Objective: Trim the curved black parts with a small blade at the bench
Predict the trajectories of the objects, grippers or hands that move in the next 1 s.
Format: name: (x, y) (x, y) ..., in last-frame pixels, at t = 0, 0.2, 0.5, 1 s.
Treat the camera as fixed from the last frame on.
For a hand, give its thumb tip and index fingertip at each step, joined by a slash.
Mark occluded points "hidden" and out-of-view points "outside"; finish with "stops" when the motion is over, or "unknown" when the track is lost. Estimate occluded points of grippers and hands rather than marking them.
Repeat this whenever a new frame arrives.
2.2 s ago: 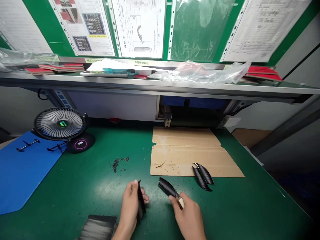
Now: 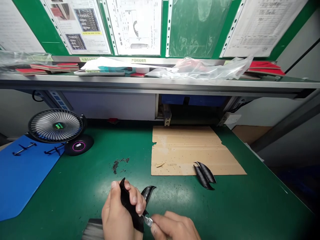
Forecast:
curved black plastic part: (131, 207) (131, 203) (138, 203) (133, 188)
left hand: (120, 179)/(129, 190) (120, 178)/(127, 186) (128, 179)/(135, 188) (135, 172)/(136, 178)

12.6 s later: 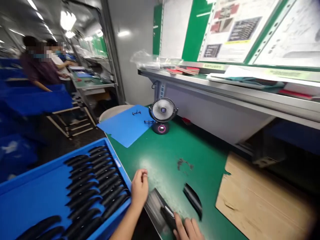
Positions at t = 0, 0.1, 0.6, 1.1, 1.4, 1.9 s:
curved black plastic part: hidden (162, 204) (173, 211) (160, 200) (158, 204) (158, 192)

